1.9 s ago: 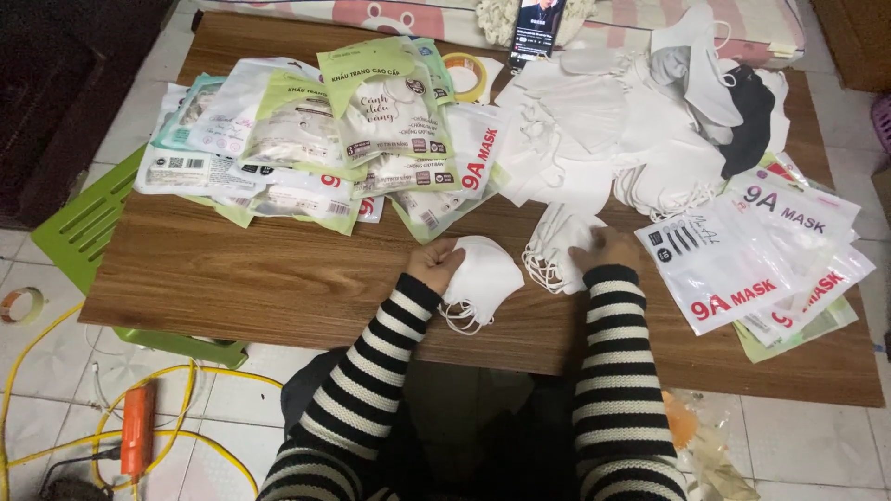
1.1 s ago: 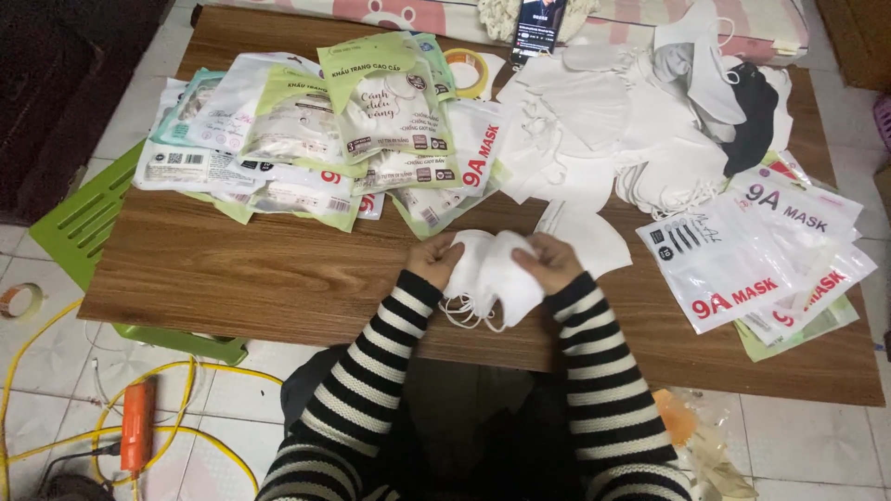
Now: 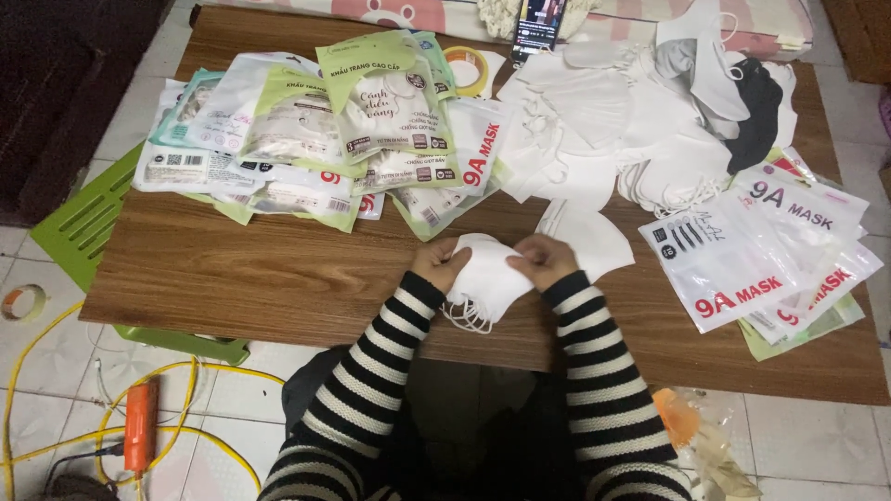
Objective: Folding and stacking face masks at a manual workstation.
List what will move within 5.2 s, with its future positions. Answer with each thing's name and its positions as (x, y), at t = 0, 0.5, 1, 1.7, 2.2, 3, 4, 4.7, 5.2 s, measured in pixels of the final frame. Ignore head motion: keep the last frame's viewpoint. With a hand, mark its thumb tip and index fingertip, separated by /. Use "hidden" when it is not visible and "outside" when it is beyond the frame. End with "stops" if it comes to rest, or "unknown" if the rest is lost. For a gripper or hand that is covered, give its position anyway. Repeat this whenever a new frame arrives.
white face mask: (590, 239) (576, 238) (577, 240) (531, 257) (489, 282) (494, 280) hidden hidden hidden
white face mask: hidden hidden hidden hidden (583, 237) (568, 237) (493, 282) stops
right hand: (506, 258)/(516, 250) (582, 247)/(609, 225) (597, 242)/(608, 230) (552, 235)/(555, 231) (501, 257)/(508, 250) (594, 230)/(602, 225) (504, 256)/(511, 253) (578, 239)/(608, 219) (593, 221)/(604, 217)

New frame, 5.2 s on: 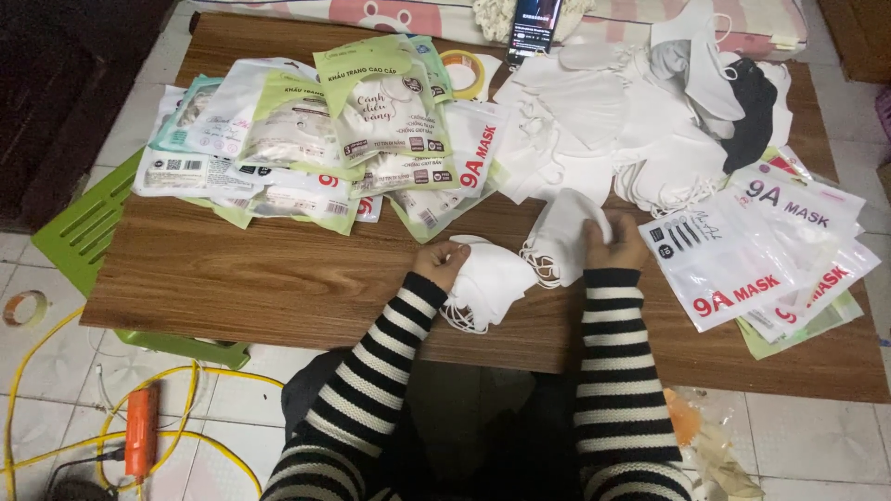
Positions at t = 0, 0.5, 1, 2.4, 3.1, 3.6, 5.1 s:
white face mask: (569, 231) (496, 274) (486, 276) (487, 272) hidden hidden hidden
white face mask: hidden (573, 237) (573, 237) (548, 234) (489, 277) (492, 273) hidden
white face mask: hidden hidden hidden hidden (569, 237) (557, 237) (529, 283)
right hand: (591, 220)/(602, 217) (505, 259)/(516, 245) (489, 262)/(501, 251) (576, 225)/(583, 223) (504, 258)/(513, 251) (569, 226)/(578, 218) (534, 255)/(542, 248)

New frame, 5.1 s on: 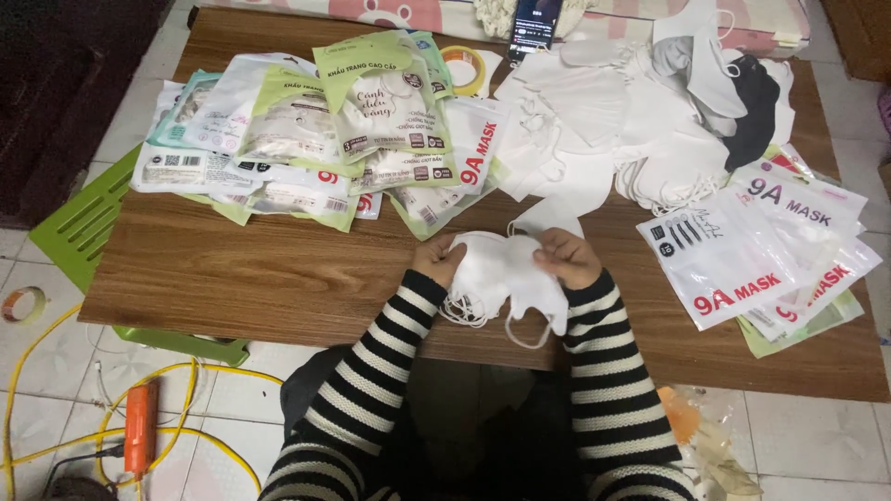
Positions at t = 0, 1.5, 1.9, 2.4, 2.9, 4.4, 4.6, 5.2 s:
stack of white face masks: (479, 277) (485, 283) (480, 275) (481, 275) (471, 279) (464, 241) (487, 235) (487, 235)
white face mask: (530, 283) (489, 279) (486, 269) (488, 269) hidden hidden hidden hidden
white face mask: (553, 221) (553, 221) (547, 228) (542, 236) (515, 270) (429, 240) (438, 244) (452, 249)
left hand: (465, 242)/(463, 237) (470, 248)/(468, 244) (461, 240)/(458, 220) (466, 249)/(470, 236) (471, 240)/(472, 245) (412, 214)/(417, 210) (421, 222)/(431, 220) (435, 228)/(443, 224)
right hand: (536, 254)/(544, 247) (499, 256)/(506, 251) (553, 243)/(586, 220) (566, 235)/(572, 230) (529, 247)/(534, 237) (574, 246)/(595, 218) (577, 247)/(596, 225) (576, 243)/(587, 227)

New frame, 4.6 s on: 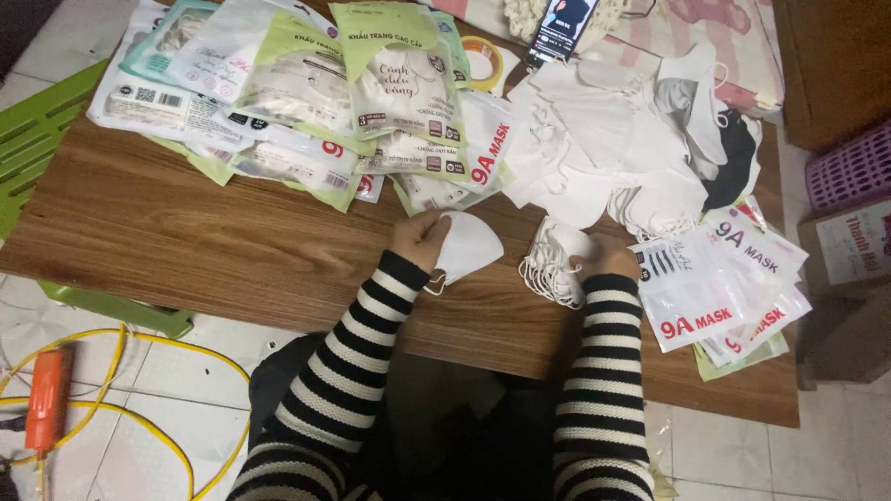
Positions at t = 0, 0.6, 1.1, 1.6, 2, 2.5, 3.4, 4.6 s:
white face mask: hidden (566, 246) (568, 245) (495, 271) (493, 265) (487, 257) (481, 254) hidden
white face mask: hidden hidden hidden (587, 251) (587, 251) (568, 250) (565, 247) (494, 265)
left hand: (444, 218)/(451, 216) (456, 225)/(462, 222) (456, 223)/(460, 220) (467, 233)/(474, 233) (466, 232)/(469, 231) (461, 228)/(464, 227) (460, 225)/(464, 224) (467, 236)/(470, 233)
right hand: (573, 260)/(592, 241) (574, 257)/(586, 243) (577, 243)/(593, 239) (510, 259)/(518, 253) (526, 249)/(535, 237) (572, 256)/(590, 246) (588, 241)/(590, 239) (572, 258)/(592, 242)

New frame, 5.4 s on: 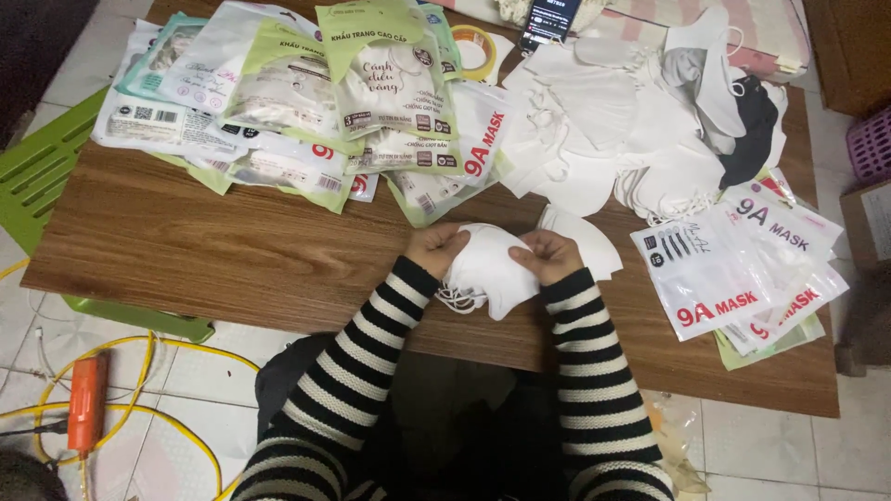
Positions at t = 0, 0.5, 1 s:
right hand: (513, 251)/(521, 245) (540, 237)/(544, 228) (575, 245)/(602, 223)

